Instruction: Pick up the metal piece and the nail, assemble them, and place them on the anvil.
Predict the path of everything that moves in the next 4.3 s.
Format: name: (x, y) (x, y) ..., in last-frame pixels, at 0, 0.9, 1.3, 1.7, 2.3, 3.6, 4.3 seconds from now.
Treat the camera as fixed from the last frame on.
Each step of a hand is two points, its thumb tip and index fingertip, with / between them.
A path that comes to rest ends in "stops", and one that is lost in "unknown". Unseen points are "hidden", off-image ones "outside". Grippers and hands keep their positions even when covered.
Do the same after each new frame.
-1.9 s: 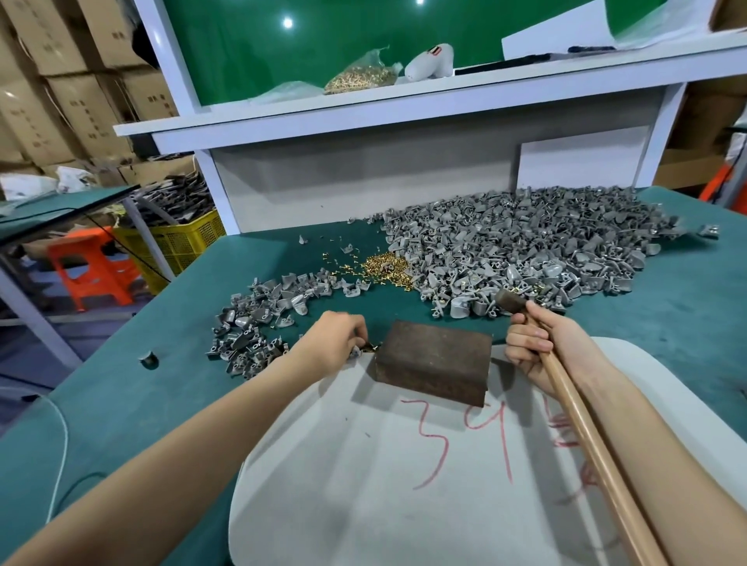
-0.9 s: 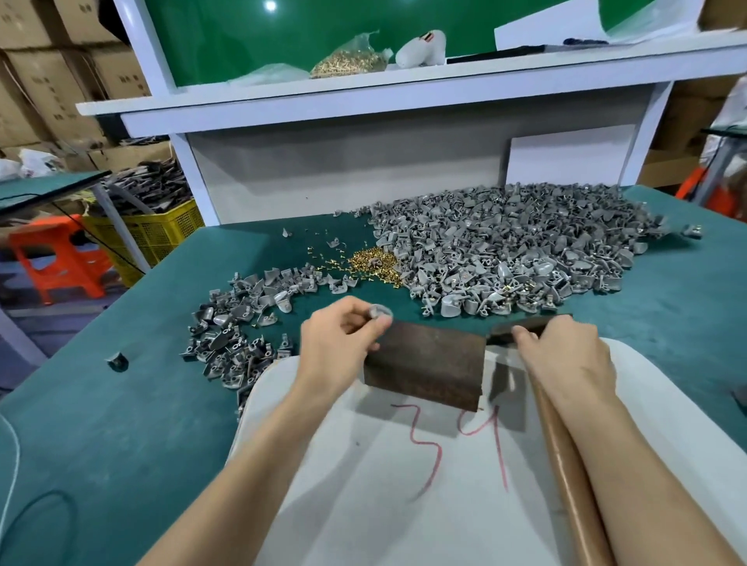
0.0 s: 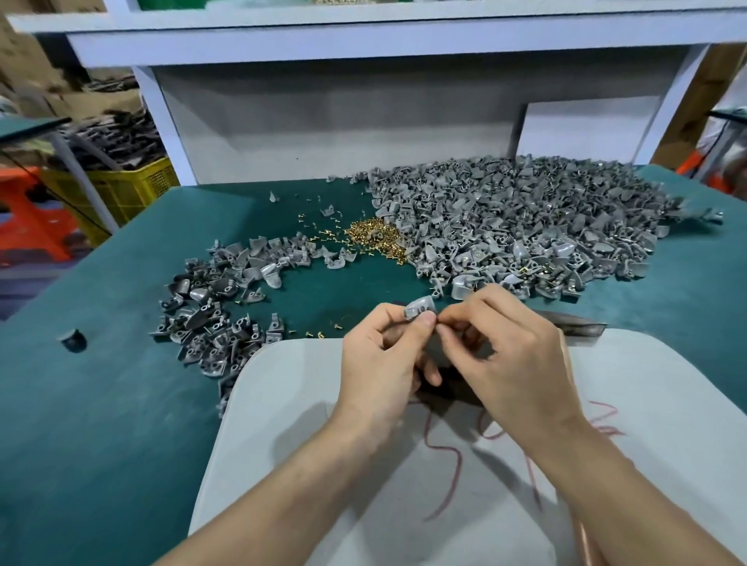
small grey metal piece: (419, 308) (443, 312) (454, 304) (449, 302) (451, 308) (448, 312) (446, 312)
left hand: (430, 314)/(425, 328) (461, 328)/(442, 336) (447, 316)/(450, 304) (442, 316)/(451, 292) (448, 315)/(456, 298) (446, 320)/(456, 304) (446, 321)/(456, 304)
right hand: (447, 323)/(449, 319) (452, 308)/(454, 310) (459, 304)/(463, 308) (453, 305)/(460, 312) (456, 303)/(461, 310) (472, 307)/(454, 317) (460, 312)/(448, 315)

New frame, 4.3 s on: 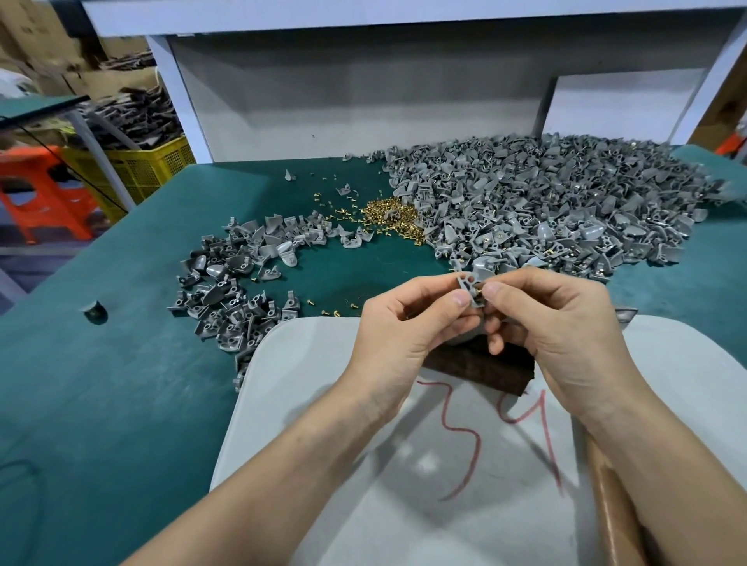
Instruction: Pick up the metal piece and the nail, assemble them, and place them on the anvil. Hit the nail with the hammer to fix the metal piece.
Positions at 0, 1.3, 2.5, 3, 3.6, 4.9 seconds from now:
hammer with wooden handle: (600, 467) (600, 467) (673, 431) (685, 402) stops
small grey metal piece: (472, 289) (460, 289) (463, 322) stops
small brass nail: (480, 291) (466, 288) (462, 318) stops
left hand: (470, 300)/(481, 282) (458, 300)/(463, 276) (446, 319)/(452, 316) stops
right hand: (486, 291)/(472, 293) (553, 274)/(570, 295) (484, 281)/(529, 313) (490, 253)/(529, 288) (497, 268)/(533, 306) (534, 267)/(558, 296)

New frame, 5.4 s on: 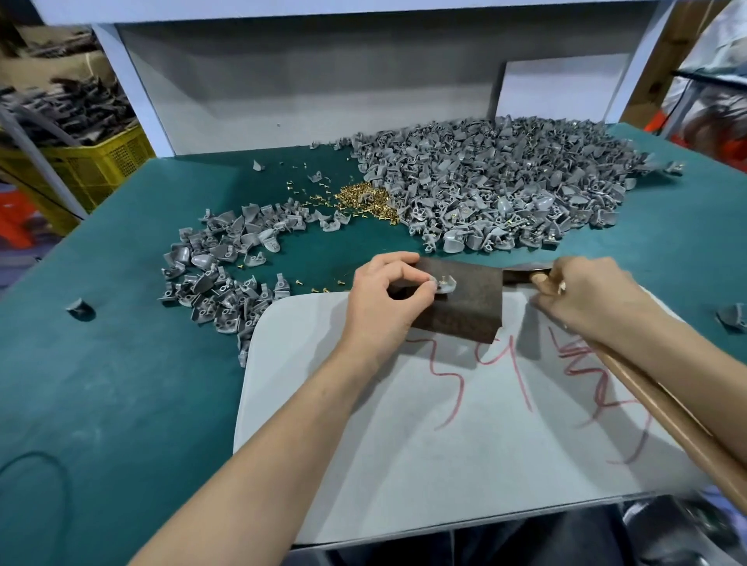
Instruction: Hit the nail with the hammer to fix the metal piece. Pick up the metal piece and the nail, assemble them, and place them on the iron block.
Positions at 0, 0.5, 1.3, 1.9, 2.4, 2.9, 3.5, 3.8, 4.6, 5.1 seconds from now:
hammer with wooden handle: (630, 376) (556, 263) stops
small grey metal piece: (445, 284) (462, 268) (461, 263) hidden hidden (381, 238) (417, 259) (420, 264) (430, 257) (431, 249)
small brass nail: (444, 281) (459, 272) hidden hidden hidden hidden hidden hidden hidden hidden
small brass nail: hidden hidden hidden hidden hidden (413, 231) (432, 255) (435, 259) (434, 256) (437, 250)
left hand: (433, 283)/(436, 284) (442, 278)/(451, 264) (449, 277)/(453, 253) (293, 286)/(307, 282) (298, 255)/(311, 244) (391, 240)/(385, 222) (420, 269)/(422, 239) (434, 273)/(425, 242) (432, 264)/(437, 236) (434, 261)/(435, 236)
right hand: (536, 289)/(559, 291) (468, 280)/(468, 268) (447, 271)/(463, 266) (348, 282)/(340, 269) (356, 273)/(342, 260) (420, 236)/(420, 229) (432, 260)/(434, 249) (435, 265)/(437, 253) (429, 256)/(434, 253) (436, 249)/(438, 250)

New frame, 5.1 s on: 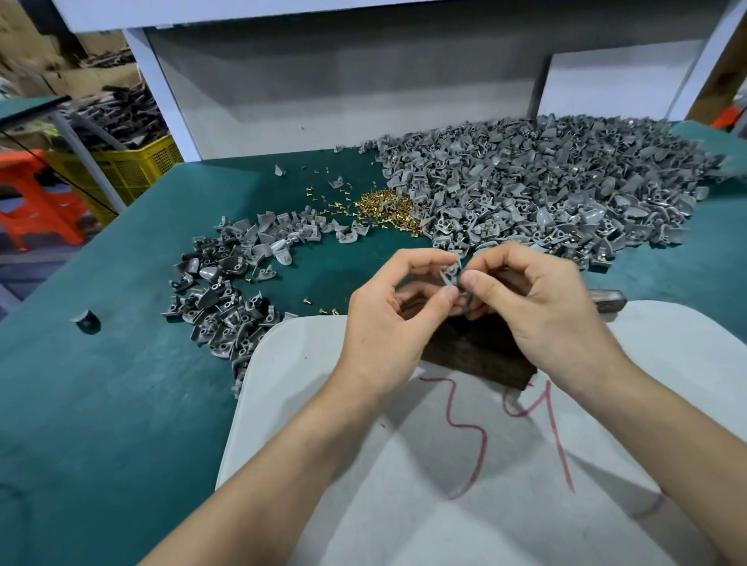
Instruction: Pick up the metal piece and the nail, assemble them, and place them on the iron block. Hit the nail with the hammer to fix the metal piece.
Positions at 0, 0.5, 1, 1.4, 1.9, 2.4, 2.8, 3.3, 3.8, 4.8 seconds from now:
hammer with wooden handle: (609, 303) (609, 303) (609, 303) (609, 303) (609, 303) (609, 303) (609, 303) (609, 303) (609, 303) (645, 407)
small grey metal piece: (453, 277) (457, 276) (460, 281) (461, 285) (467, 289) (467, 289) (465, 289) (459, 279) stops
left hand: (456, 290)/(458, 262) (458, 291)/(460, 263) (457, 296)/(463, 266) (457, 298)/(462, 270) (463, 303)/(474, 270) (456, 302)/(466, 260) (456, 299)/(462, 257) (453, 290)/(463, 259) (457, 289)/(460, 259) (460, 294)/(462, 267)
right hand: (459, 275)/(461, 277) (462, 284)/(462, 277) (469, 283)/(470, 283) (466, 290)/(472, 290) (465, 299)/(472, 297) (467, 299)/(474, 297) (466, 297)/(471, 299) (481, 271)/(466, 284) (472, 274)/(462, 286) (476, 262)/(472, 279)

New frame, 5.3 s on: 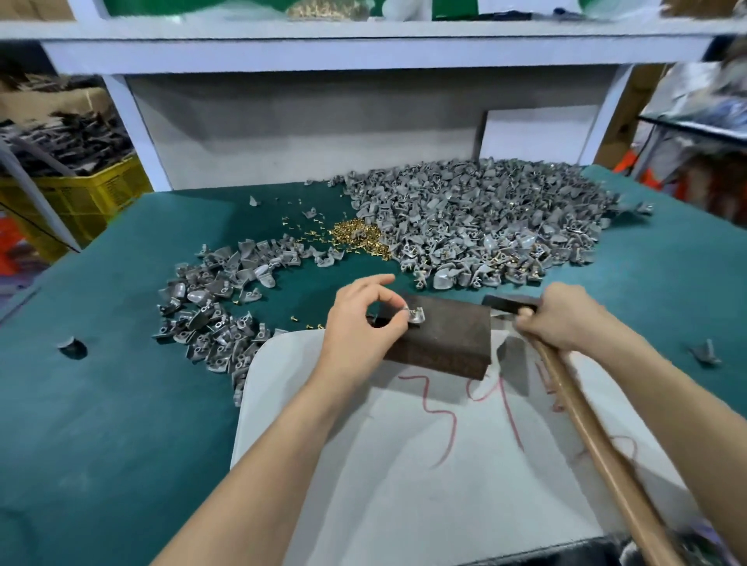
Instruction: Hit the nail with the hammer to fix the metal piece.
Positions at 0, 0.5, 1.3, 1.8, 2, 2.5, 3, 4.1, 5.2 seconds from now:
hammer with wooden handle: (584, 418) (585, 380) (577, 360) (572, 389) (573, 385) (559, 367) (556, 383) (518, 388) (510, 384)
small grey metal piece: (416, 315) (420, 318) (420, 318) (420, 321) (423, 319) (424, 319) (425, 318) (435, 307) (432, 308)
left hand: (407, 311)/(407, 311) (404, 317)/(407, 314) (405, 317)/(409, 315) (408, 317)/(409, 316) (409, 316)/(410, 315) (414, 316)/(419, 295) (423, 316)/(427, 313) (436, 314)/(438, 296) (430, 310)/(434, 304)
right hand: (514, 318)/(548, 325) (439, 271)/(464, 302) (432, 248)/(459, 285) (425, 274)/(441, 310) (426, 260)/(442, 300) (479, 243)/(481, 266) (478, 272)/(485, 284) (436, 304)/(448, 320) (435, 304)/(450, 324)

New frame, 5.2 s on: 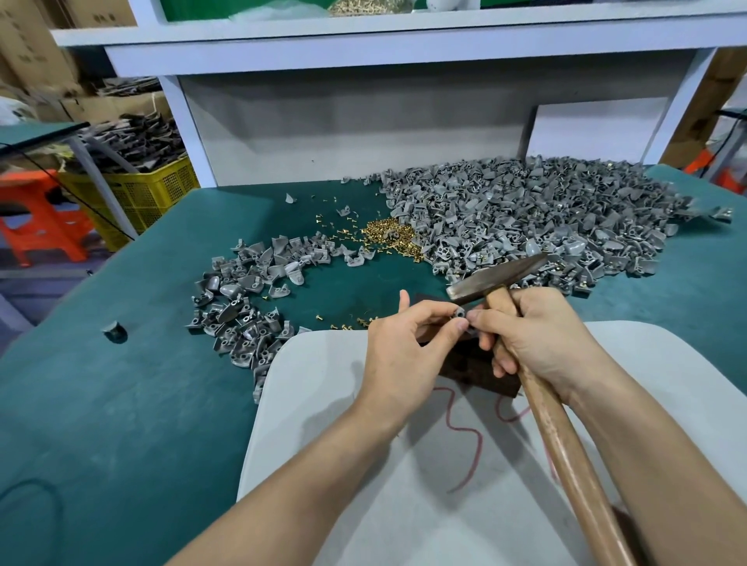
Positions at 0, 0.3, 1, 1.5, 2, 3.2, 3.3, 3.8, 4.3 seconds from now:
hammer with wooden handle: (546, 408) (547, 409) (543, 410) (551, 411) (550, 411) (622, 370) (622, 365) (596, 392) (603, 369)
small grey metal piece: (462, 316) (463, 318) (460, 318) (464, 314) (463, 318) (450, 321) stops
small brass nail: hidden hidden hidden (470, 317) hidden (449, 319) stops
left hand: (460, 318)/(465, 312) (459, 319)/(463, 312) (454, 321)/(459, 310) (453, 319)/(458, 309) (457, 323)/(460, 312) (434, 317)/(438, 324) (431, 318)/(439, 324) (440, 316)/(441, 319) (435, 319)/(439, 316)
right hand: (466, 313)/(482, 335) (467, 313)/(482, 334) (464, 314)/(485, 335) (471, 300)/(481, 329) (468, 311)/(481, 331) (468, 265)/(493, 299) (467, 246)/(494, 280) (464, 293)/(482, 315) (466, 276)/(482, 301)

